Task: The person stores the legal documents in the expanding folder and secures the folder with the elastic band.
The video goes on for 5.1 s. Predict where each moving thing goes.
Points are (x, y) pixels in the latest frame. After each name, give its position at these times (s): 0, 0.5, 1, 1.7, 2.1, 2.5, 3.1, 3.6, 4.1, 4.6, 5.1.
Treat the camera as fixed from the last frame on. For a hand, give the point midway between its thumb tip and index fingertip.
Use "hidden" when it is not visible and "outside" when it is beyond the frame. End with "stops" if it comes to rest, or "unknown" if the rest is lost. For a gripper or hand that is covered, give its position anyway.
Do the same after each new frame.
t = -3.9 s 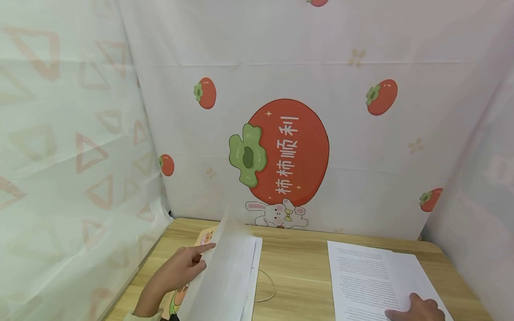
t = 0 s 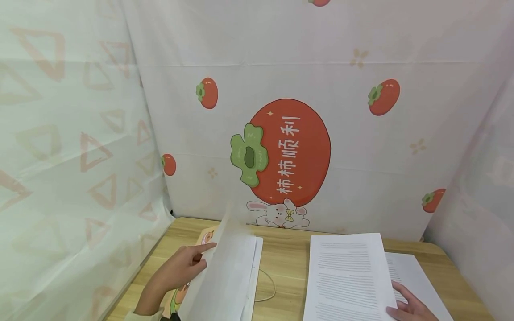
printed white document sheet: hidden hidden (312, 278) (290, 277) (285, 277) (279, 277) (273, 273) (267, 271) (261, 274) (254, 275) (251, 277)

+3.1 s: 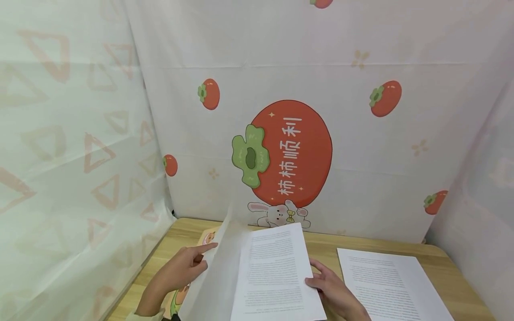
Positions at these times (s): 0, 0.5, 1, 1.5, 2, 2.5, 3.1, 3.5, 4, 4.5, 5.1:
printed white document sheet: (274, 274) (267, 272) (262, 275) (255, 276) (252, 278) (251, 278) (245, 278) (241, 278) (237, 278) (233, 276) (231, 276)
right hand: (304, 272) (298, 270) (294, 277) (283, 282) (281, 281) (279, 283) (269, 282) (264, 282) (257, 283) (253, 281) (251, 279)

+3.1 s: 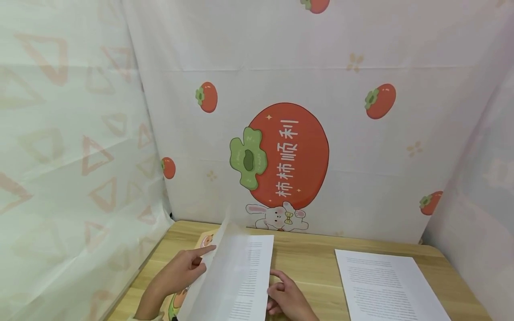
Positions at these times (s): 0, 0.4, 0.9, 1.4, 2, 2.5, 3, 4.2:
printed white document sheet: (243, 279) (239, 280) (235, 279) (231, 278) (229, 278) stops
right hand: (267, 283) (262, 283) (255, 284) (251, 282) (249, 281) (244, 281) (242, 280) (271, 288)

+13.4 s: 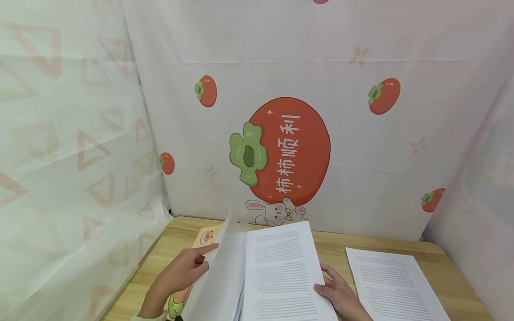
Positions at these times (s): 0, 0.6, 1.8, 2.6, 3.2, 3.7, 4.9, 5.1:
printed white document sheet: (284, 274) (272, 274) (268, 272) (258, 270) (249, 271) (242, 272) (237, 273) (236, 272)
right hand: (315, 279) (303, 273) (298, 267) (288, 266) (278, 270) (265, 271) (263, 275) (260, 276)

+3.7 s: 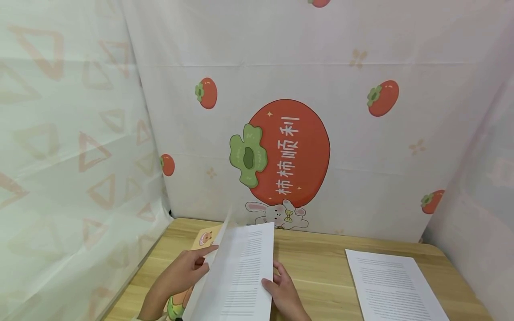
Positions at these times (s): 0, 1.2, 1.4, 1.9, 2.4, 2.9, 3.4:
printed white document sheet: (242, 273) (237, 274) (235, 273) (233, 274) (231, 273) (228, 274) (226, 274)
right hand: (265, 272) (263, 276) (260, 277) (254, 277) (252, 277) (250, 275) (248, 273)

